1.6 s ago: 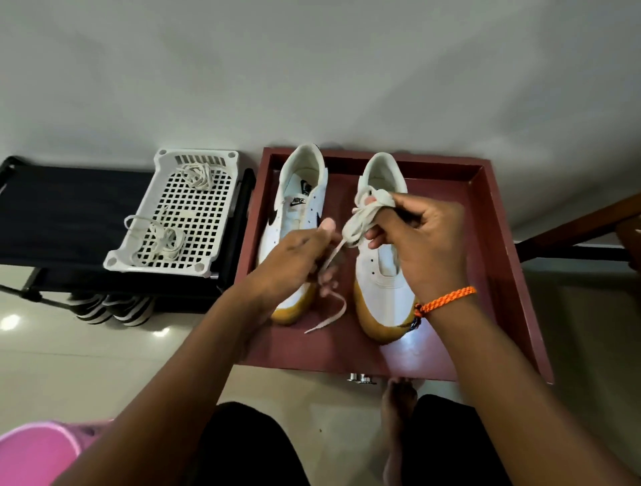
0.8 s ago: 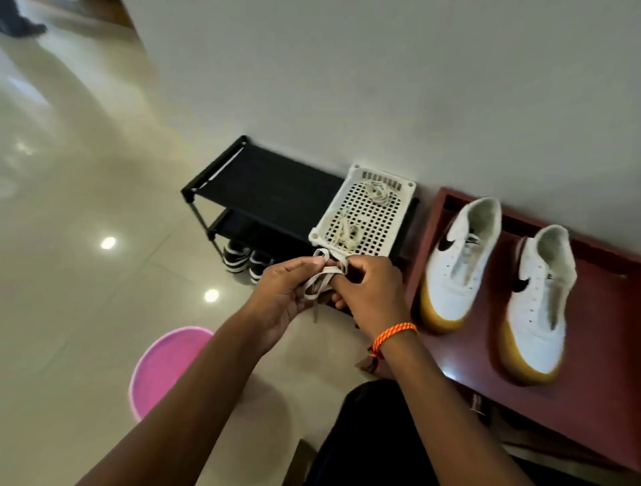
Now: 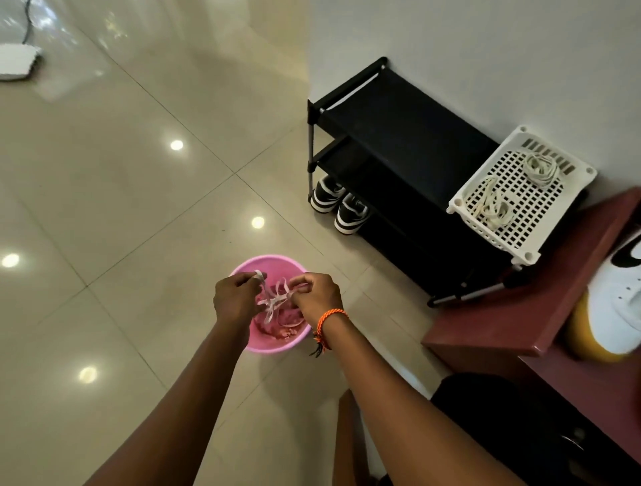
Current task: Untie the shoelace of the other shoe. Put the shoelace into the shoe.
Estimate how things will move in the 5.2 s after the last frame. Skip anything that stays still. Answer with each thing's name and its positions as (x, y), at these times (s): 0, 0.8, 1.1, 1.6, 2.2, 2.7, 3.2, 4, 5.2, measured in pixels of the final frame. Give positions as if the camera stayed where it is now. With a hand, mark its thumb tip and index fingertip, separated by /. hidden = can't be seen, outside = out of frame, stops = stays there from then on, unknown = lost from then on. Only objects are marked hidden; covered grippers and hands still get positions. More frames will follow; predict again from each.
white shoelace (loose bunch): (274, 299) (306, 303) (306, 303) hidden hidden hidden hidden hidden hidden
white shoelace: (492, 207) hidden hidden hidden outside outside outside outside outside
white shoelace (coiled): (540, 168) (540, 168) (540, 168) (531, 165) outside outside outside stops
left hand: (261, 280)/(266, 276) (466, 206)/(481, 203) (502, 197)/(514, 183) (496, 217)/(509, 218) outside outside outside outside outside
right hand: (294, 297)/(286, 288) (481, 209)/(474, 201) (524, 192)/(518, 182) (539, 176)/(528, 166) outside outside outside outside outside

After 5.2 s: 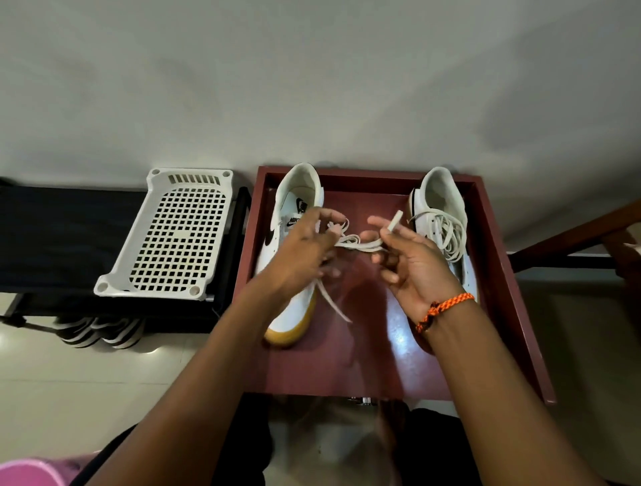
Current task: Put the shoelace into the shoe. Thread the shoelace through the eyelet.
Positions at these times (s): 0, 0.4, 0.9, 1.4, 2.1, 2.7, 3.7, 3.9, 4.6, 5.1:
white shoelace: (349, 240) (335, 232) (334, 232) (344, 235) (355, 245) (362, 243) stops
white Nike sneaker: (293, 246) (293, 246) (292, 256) (309, 262) (319, 264) stops
left hand: (337, 227)/(342, 224) (320, 235)/(336, 215) (281, 222)/(297, 210) (298, 251)/(307, 206) (291, 286)/(288, 283) (302, 293)/(292, 292) (295, 294)/(295, 291) (294, 294)/(295, 291) (301, 308)/(301, 303) (299, 307)/(294, 304)
right hand: (381, 236)/(371, 227) (357, 224)/(347, 218) (319, 255)/(318, 261) (326, 261)/(323, 256) (327, 277)/(324, 278) (317, 285)/(309, 284) (312, 288)/(311, 295) (311, 287)/(303, 287) (314, 288)/(314, 286) (322, 287)/(315, 288)

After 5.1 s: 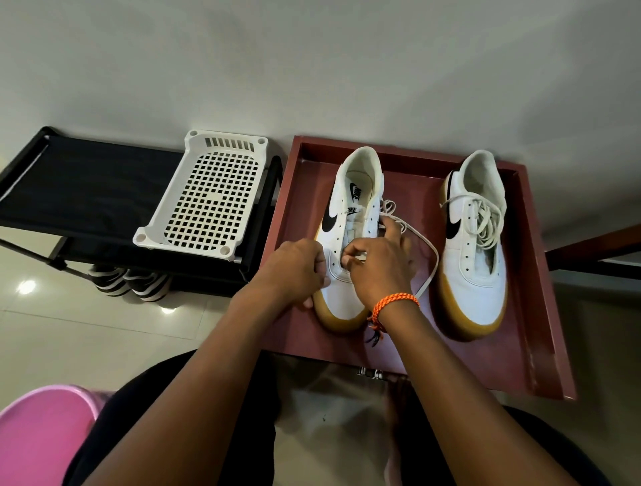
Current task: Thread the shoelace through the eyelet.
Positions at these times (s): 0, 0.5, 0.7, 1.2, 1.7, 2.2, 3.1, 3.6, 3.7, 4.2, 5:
white shoelace: (395, 219) (394, 224) (394, 223) (390, 211) (395, 222) (389, 221) (390, 213) (320, 215) (309, 238) (356, 237) (374, 241)
left hand: (323, 277)/(319, 273) (317, 275)/(317, 275) (320, 276)/(317, 275) (336, 259)/(328, 268) (338, 201)/(339, 211) (345, 248)/(319, 266) (344, 261)/(325, 262) (330, 182)/(325, 205) (332, 192)/(323, 221) (352, 220)/(372, 218) (363, 210)/(381, 199)
right hand: (348, 260)/(341, 260) (330, 260)/(326, 257) (331, 256)/(327, 254) (355, 279)/(355, 238) (346, 281)/(363, 282) (345, 282)/(364, 283) (345, 283)/(364, 284) (349, 280)/(367, 283) (357, 269)/(374, 275) (366, 234)/(365, 248) (378, 215)/(375, 239)

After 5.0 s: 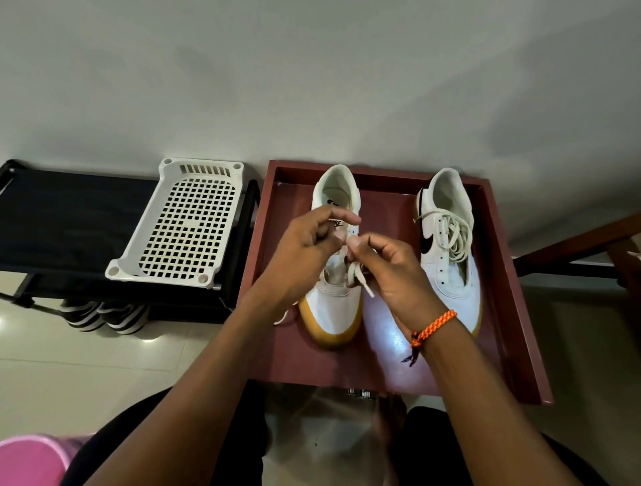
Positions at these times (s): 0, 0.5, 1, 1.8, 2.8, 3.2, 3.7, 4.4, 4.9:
white shoelace: (351, 263) (325, 257) (310, 225) (307, 222) (274, 262) (274, 256) (277, 232) (273, 265) (274, 264)
left hand: (337, 233)/(354, 221) (335, 229)/(340, 212) (260, 206)/(259, 198) (260, 208)/(264, 200) (351, 234)/(368, 239) (357, 255)/(356, 256) (341, 263)/(339, 257) (348, 277)/(348, 275) (347, 296)/(352, 280)
right hand: (353, 237)/(351, 261) (349, 252)/(349, 214) (385, 231)/(383, 249) (381, 236)/(371, 245) (356, 257)/(346, 261) (365, 263)/(366, 267) (344, 296)/(360, 284) (347, 297)/(369, 287) (357, 287)/(369, 286)

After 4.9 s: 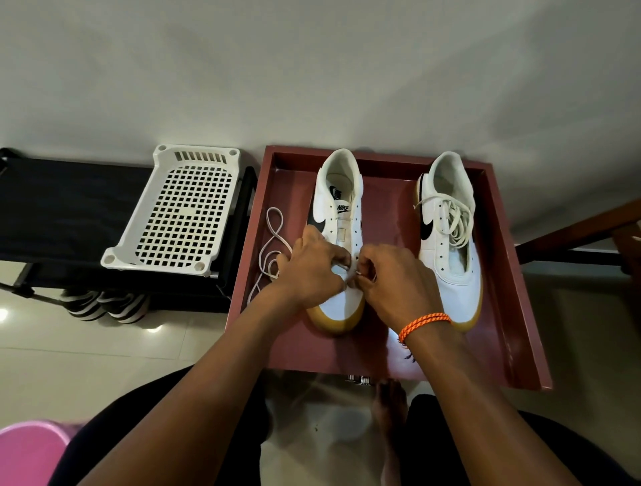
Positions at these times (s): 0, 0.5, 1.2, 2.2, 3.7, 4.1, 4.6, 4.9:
white shoelace: (270, 251) (271, 261) (338, 267) (392, 251) (369, 279) (334, 267) (336, 278) (368, 289)
white Nike sneaker: (335, 243) (336, 243) (336, 243) (336, 242) (336, 243) (337, 265) stops
left hand: (345, 283)/(350, 267) (357, 288)/(348, 265) (355, 286)/(350, 261) (351, 290)/(347, 259) (336, 270)/(312, 273) (334, 243)/(318, 269) (330, 235)/(326, 272) (304, 252)/(301, 294)
right hand: (355, 273)/(367, 272) (350, 239)/(349, 252) (347, 260)/(350, 279) (438, 189)/(427, 220) (380, 264)/(389, 282) (351, 260)/(366, 268) (366, 280)/(367, 292) (390, 287)/(384, 316)

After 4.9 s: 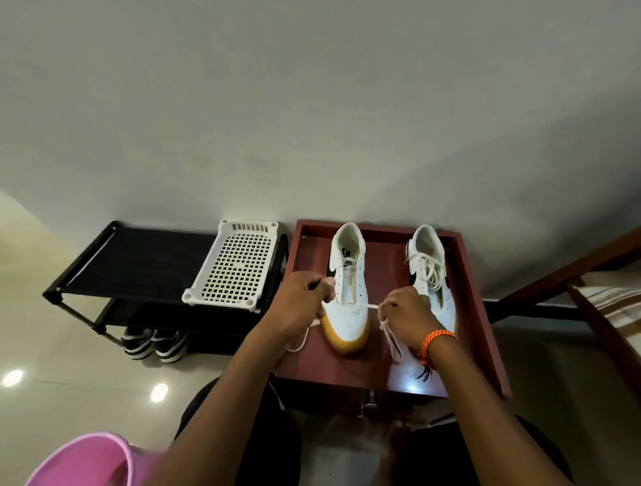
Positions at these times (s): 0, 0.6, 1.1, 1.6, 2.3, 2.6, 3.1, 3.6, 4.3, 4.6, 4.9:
white shoelace: (369, 307) (377, 240) (426, 132) outside outside outside (326, 335) (327, 364) (329, 337) (349, 279) (371, 170)
left hand: (329, 280)/(327, 304) (358, 168)/(377, 196) outside unknown
right hand: (385, 311)/(381, 329) (420, 187)/(410, 216) outside unknown

